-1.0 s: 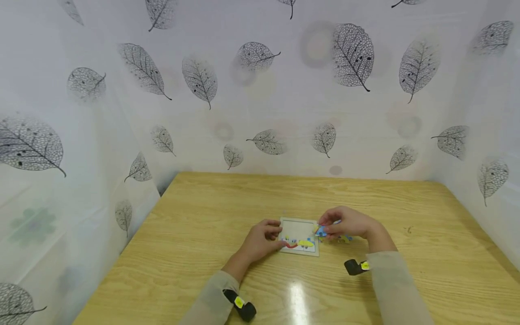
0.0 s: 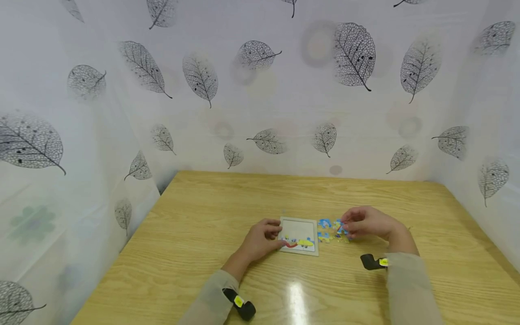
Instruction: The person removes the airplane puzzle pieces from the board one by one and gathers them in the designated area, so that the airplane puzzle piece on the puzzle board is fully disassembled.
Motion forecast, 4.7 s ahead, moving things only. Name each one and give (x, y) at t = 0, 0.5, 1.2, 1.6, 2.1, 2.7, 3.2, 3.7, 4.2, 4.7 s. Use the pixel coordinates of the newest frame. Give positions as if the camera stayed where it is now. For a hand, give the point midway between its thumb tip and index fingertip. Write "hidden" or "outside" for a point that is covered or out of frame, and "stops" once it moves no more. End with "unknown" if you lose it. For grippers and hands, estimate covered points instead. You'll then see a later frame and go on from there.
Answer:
blue puzzle piece with yellow edge: (341, 229) (353, 231) (363, 238) stops
right hand: (343, 227) (353, 230) (366, 240) (363, 236) (349, 227) (330, 223) (316, 226) (305, 232) (295, 237) (290, 239)

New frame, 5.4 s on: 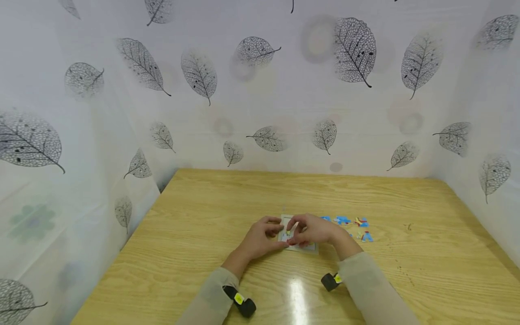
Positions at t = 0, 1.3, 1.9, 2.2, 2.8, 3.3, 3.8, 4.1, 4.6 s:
white corner puzzle piece with red patch: (288, 237) (300, 235) (312, 237) (318, 239) (325, 247) stops
right hand: (289, 237) (303, 231) (314, 238) (321, 240) (324, 248) (326, 248) (318, 243) (307, 241) (303, 245)

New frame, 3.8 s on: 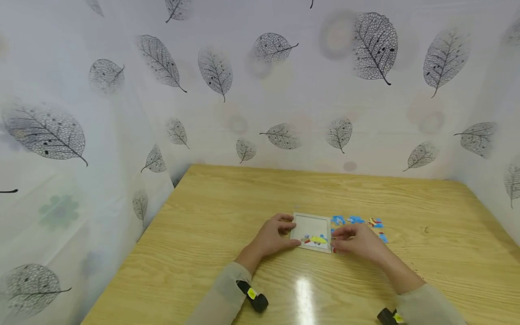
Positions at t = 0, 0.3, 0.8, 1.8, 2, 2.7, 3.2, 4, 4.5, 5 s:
white, red and yellow puzzle piece: (310, 240) (310, 240) (310, 240) (311, 239) (313, 239) (325, 243) (342, 244) (363, 249) stops
right hand: (331, 243) (320, 240) (316, 244) (318, 241) (319, 239) (333, 243) (347, 243) (366, 245) (365, 250) (365, 249)

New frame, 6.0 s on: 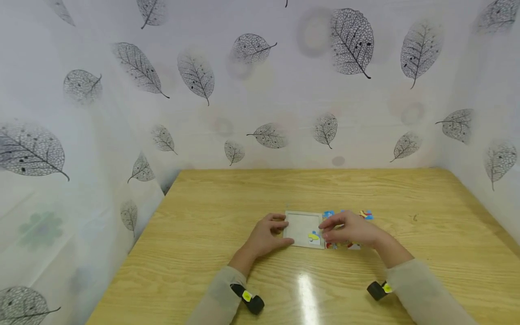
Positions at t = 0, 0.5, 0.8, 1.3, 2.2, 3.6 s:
white, yellow and blue corner puzzle piece: (314, 237) (314, 237) (313, 237) (315, 237) (324, 236) (355, 236)
right hand: (323, 232) (314, 235) (313, 235) (318, 235) (327, 234) (361, 235)

